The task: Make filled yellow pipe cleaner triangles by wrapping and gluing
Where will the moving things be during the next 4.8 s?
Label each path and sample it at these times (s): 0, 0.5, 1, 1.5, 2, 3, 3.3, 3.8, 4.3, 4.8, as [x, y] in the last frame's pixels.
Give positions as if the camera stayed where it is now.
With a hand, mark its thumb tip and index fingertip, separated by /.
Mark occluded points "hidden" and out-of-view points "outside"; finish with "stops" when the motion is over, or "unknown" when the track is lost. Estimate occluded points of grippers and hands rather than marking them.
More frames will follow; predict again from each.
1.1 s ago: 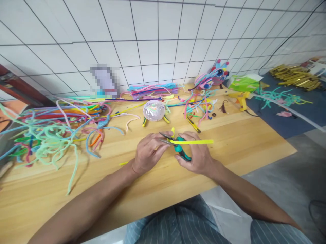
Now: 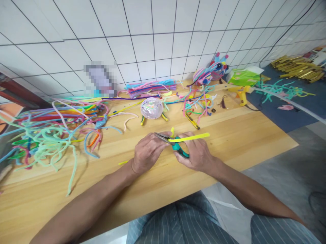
teal-handled pliers: [175, 143] [175, 139] [212, 126] [228, 124] stops
yellow pipe cleaner triangle: [172, 134] [170, 136] [168, 134] [169, 134] [160, 132] [161, 138] [159, 137] [164, 136] [159, 137] [159, 136]
short yellow pipe cleaner piece: [191, 138] [174, 117] [182, 125] stops
left hand: [168, 144]/[170, 145] [169, 140]/[167, 140] [166, 133]/[160, 128] [166, 132]/[161, 131] [150, 134]/[152, 125] [155, 149]/[156, 137] [152, 147]/[151, 127] [161, 140]/[161, 131] [154, 138]/[149, 128] [156, 134]/[155, 134]
right hand: [176, 150]/[175, 137] [175, 149]/[174, 134] [212, 135]/[212, 124] [206, 129]/[208, 120] [166, 131]/[160, 132] [167, 137]/[162, 131] [163, 141]/[162, 137] [166, 131]/[163, 128] [163, 139]/[161, 134] [163, 138]/[162, 137]

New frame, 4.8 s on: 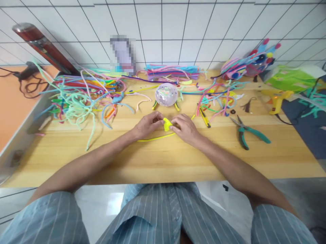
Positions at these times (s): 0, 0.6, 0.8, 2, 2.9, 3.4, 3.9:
yellow pipe cleaner triangle: [167, 124] [156, 121] [154, 119] [155, 117] [155, 122] stops
left hand: [165, 121]/[164, 121] [151, 111]/[151, 116] [150, 112]/[150, 115] [156, 119]/[151, 124] [153, 115]/[148, 124] [151, 112]/[149, 121] [153, 116]/[149, 121]
right hand: [171, 126]/[170, 125] [154, 128]/[159, 126] [153, 126]/[157, 126] [151, 126]/[160, 126] [154, 125]/[162, 129] stops

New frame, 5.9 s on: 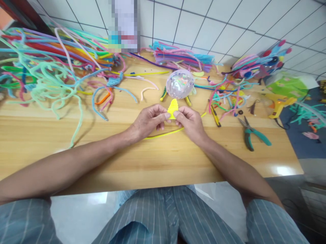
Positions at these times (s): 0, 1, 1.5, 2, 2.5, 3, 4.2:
yellow pipe cleaner triangle: [173, 109] [165, 113] [172, 106] [171, 107] stops
left hand: [176, 116]/[167, 115] [161, 116]/[158, 118] [171, 119]/[162, 110] [169, 117]/[163, 113] [166, 116]/[163, 114] [166, 114]/[162, 112] [170, 111]/[161, 115]
right hand: [173, 111]/[177, 118] [174, 111]/[173, 110] [172, 111]/[178, 121] [171, 114]/[178, 121] [169, 116]/[176, 121] stops

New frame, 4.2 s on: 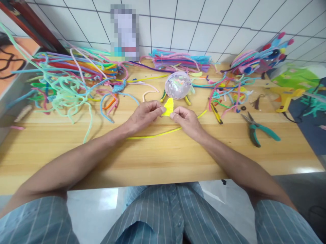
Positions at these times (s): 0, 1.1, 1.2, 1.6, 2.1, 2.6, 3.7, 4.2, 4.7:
yellow pipe cleaner triangle: [169, 108] [163, 107] [163, 107] [161, 101] [164, 105] [163, 105] [166, 111] stops
long yellow pipe cleaner: [154, 136] [154, 136] [154, 136] [154, 136] [154, 136] [154, 136] [161, 127] [172, 121] [182, 113]
left hand: [168, 110]/[161, 115] [160, 113]/[158, 114] [160, 112]/[158, 114] [161, 108]/[156, 112] [163, 109]/[158, 113] [161, 110]/[159, 113] [164, 110]/[156, 116] [162, 128]/[153, 130] [163, 129]/[156, 131]
right hand: [169, 114]/[175, 119] [177, 110]/[176, 111] [178, 112]/[177, 114] [176, 121]/[175, 123] [177, 122]/[175, 124] [176, 123]/[175, 126] [174, 123]/[173, 125] [179, 116]/[177, 118] [219, 91]/[215, 94]

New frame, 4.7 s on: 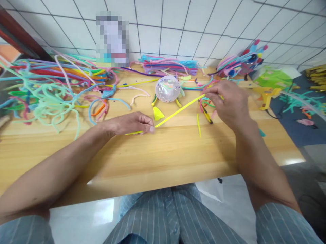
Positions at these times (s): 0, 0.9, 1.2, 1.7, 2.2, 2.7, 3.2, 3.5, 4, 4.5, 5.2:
yellow pipe cleaner triangle: [158, 114] [158, 114] [158, 114] [158, 114] [159, 116] [156, 110] [166, 122] [163, 125] [162, 121] [158, 118] [158, 117]
long yellow pipe cleaner: [172, 116] [174, 126] [179, 121] [184, 116] [190, 111] [193, 116] [186, 117] [184, 118] [187, 119] [203, 104] [240, 74]
left hand: [155, 132]/[147, 135] [164, 136]/[156, 144] [164, 139]/[158, 146] [168, 137]/[163, 142] [160, 120]/[160, 115] [154, 109]/[153, 110] [161, 119]/[160, 113] [162, 124]/[158, 121] [159, 121]/[157, 118] [156, 118]/[153, 116] [156, 118]/[155, 111]
right hand: [206, 93]/[203, 95] [187, 119]/[184, 123] [196, 111]/[192, 110] [174, 128]/[171, 128] [186, 111]/[178, 111] [181, 115]/[176, 117] [173, 118]/[167, 119] [175, 116]/[171, 117] [175, 117]/[172, 116] [191, 102]/[195, 104] [237, 73]/[231, 62]

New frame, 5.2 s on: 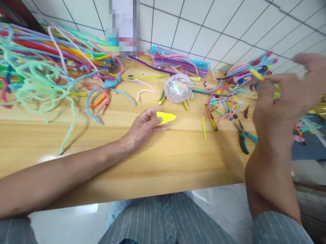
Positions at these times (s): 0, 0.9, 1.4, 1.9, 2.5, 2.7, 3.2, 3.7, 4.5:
long yellow pipe cleaner: [273, 88] [188, 119] [230, 111] [287, 99] [188, 114] [182, 116] stops
right hand: [263, 86]/[259, 72] [174, 119]/[173, 116] unknown

